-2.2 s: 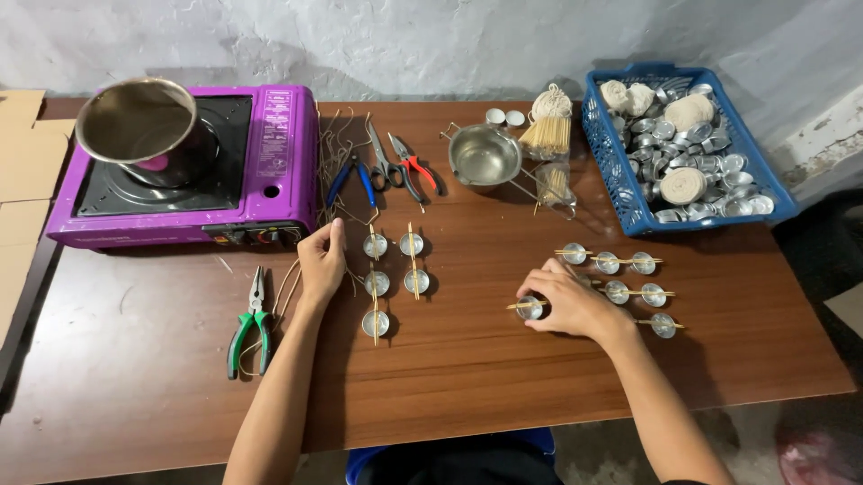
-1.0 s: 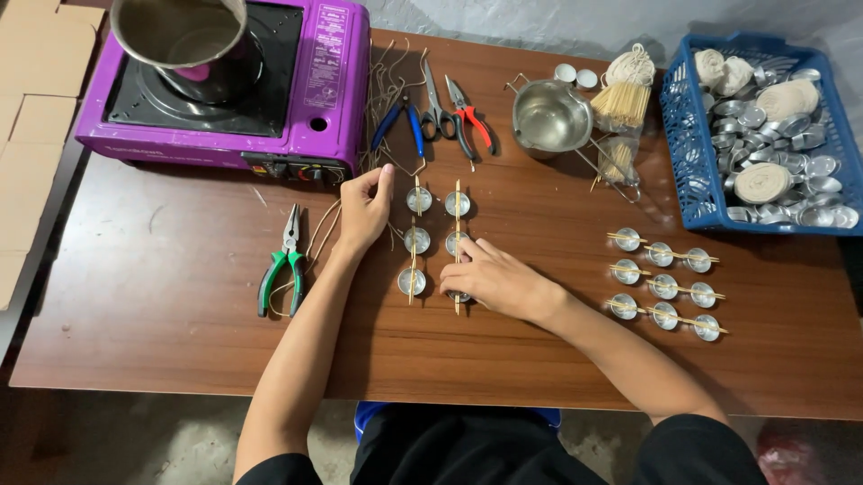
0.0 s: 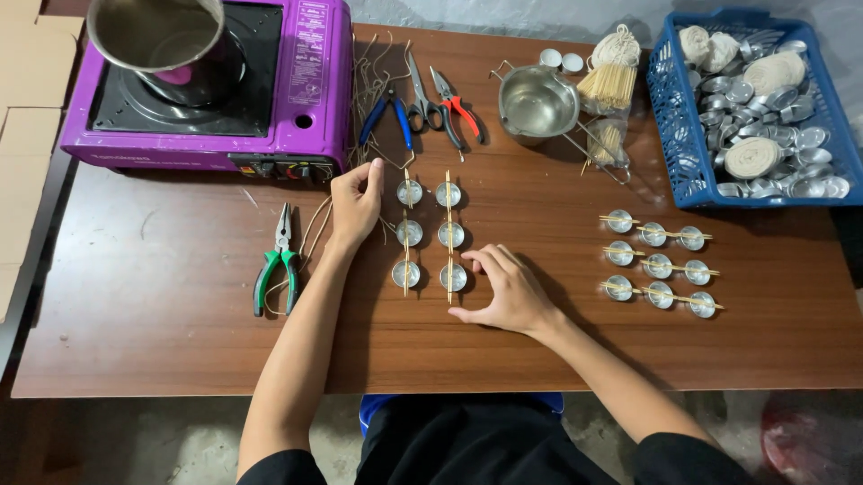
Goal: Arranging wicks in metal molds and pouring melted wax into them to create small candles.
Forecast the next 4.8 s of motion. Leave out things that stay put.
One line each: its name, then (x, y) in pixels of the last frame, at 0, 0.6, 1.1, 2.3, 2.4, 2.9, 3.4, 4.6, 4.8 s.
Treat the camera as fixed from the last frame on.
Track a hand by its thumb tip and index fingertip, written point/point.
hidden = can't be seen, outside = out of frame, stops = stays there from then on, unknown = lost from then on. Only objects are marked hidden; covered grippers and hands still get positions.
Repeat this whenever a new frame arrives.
small steel pouring pot with wire handle: (539, 104) (539, 104) (539, 104) (539, 104) (539, 104) (539, 104) (539, 104) (542, 124) (540, 152)
right hand: (455, 312)/(465, 262) (450, 312)/(455, 262) (448, 308)/(453, 262) (450, 308)/(454, 261) (451, 307)/(454, 261) (451, 309)/(455, 262) (474, 279)/(480, 249) (552, 171)/(560, 180) (553, 203)/(563, 213)

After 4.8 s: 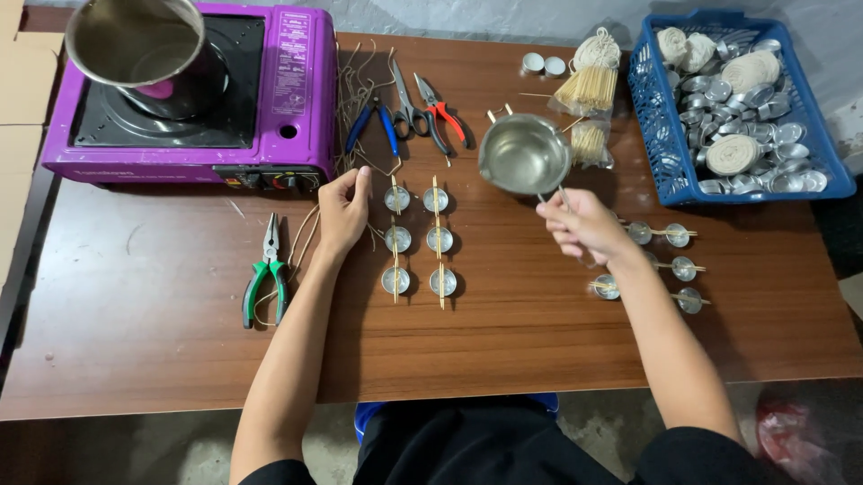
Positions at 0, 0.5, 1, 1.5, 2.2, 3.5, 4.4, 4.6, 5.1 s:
small steel pouring pot with wire handle: (525, 155) (506, 227) (499, 239) (498, 240) (496, 240) (540, 114) (538, 99) stops
left hand: (367, 168)/(371, 199) (367, 170)/(370, 200) (369, 169)/(372, 199) (370, 170)/(372, 200) (368, 170)/(371, 200) (371, 170)/(372, 202) (367, 170)/(371, 198) (373, 170)/(376, 193) (564, 284)/(561, 249)
right hand: (539, 205)/(549, 214) (530, 286)/(535, 293) (524, 302)/(528, 306) (524, 303)/(528, 308) (524, 302)/(528, 306) (550, 163)/(565, 171) (573, 127)/(583, 140) (613, 155)/(616, 156) (630, 187)/(622, 187)

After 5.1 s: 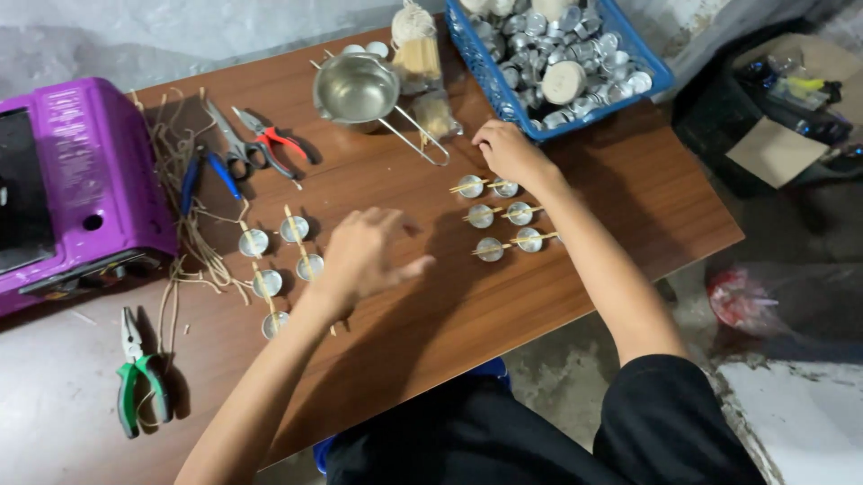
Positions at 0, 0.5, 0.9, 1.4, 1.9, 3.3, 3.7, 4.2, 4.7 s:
small metal candle mold with wick stick: (489, 249) (489, 249) (486, 252) (442, 255) (352, 221) (332, 202) stops
left hand: (425, 267)/(414, 233) (485, 277)/(467, 243) (487, 269)/(472, 244) (445, 271)/(427, 249) (360, 234)/(328, 230) (338, 214)/(307, 203) (332, 213)/(294, 201) (182, 237)/(184, 243) (195, 249)/(199, 263)
right hand: (482, 143)/(476, 144) (487, 146)/(473, 148) (488, 151)/(469, 150) (489, 150)/(469, 146) (489, 145)/(474, 143) (487, 143)/(475, 143) (486, 142)/(475, 142) (441, 171)/(432, 168) (352, 226)/(336, 176)

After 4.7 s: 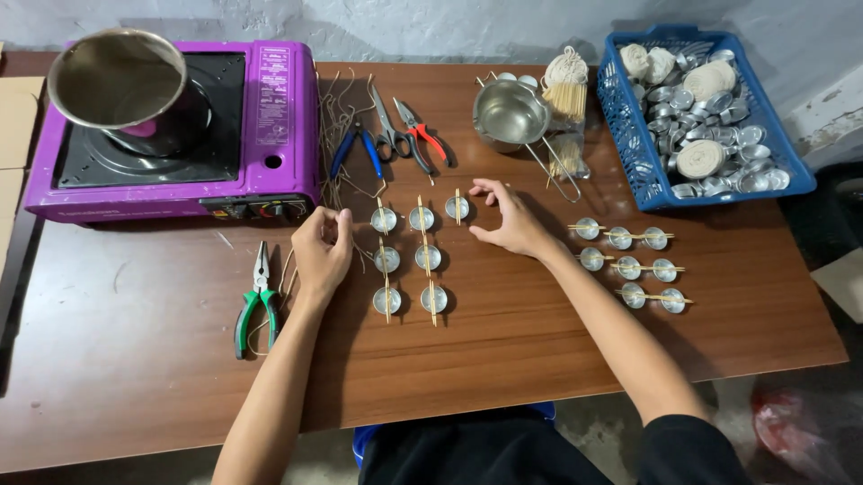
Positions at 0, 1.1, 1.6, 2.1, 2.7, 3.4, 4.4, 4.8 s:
small steel pouring pot with wire handle: (511, 115) (511, 115) (511, 115) (511, 115) (511, 115) (510, 110) (511, 178) (505, 178)
right hand: (474, 233)/(476, 185) (461, 229)/(461, 183) (460, 229)/(460, 183) (460, 228)/(461, 184) (559, 154)/(585, 131) (527, 145)/(525, 154) (537, 230)/(536, 235) (527, 232)/(527, 236)

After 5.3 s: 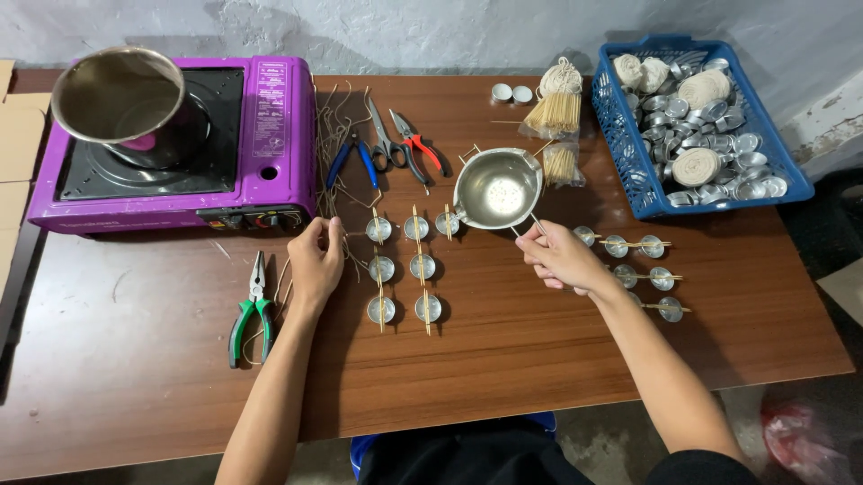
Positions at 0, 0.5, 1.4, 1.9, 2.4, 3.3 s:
small steel pouring pot with wire handle: (498, 189) (499, 189) (511, 141) (515, 123) stops
left hand: (335, 221)/(341, 236) (334, 220)/(340, 236) (335, 219)/(341, 236) (335, 223)/(341, 236) (413, 242)/(403, 236) (594, 296)/(571, 257)
right hand: (522, 244)/(522, 248) (523, 241)/(523, 246) (526, 187)/(542, 198) (522, 173)/(533, 177) (550, 172)/(575, 154) (737, 271)/(735, 270)

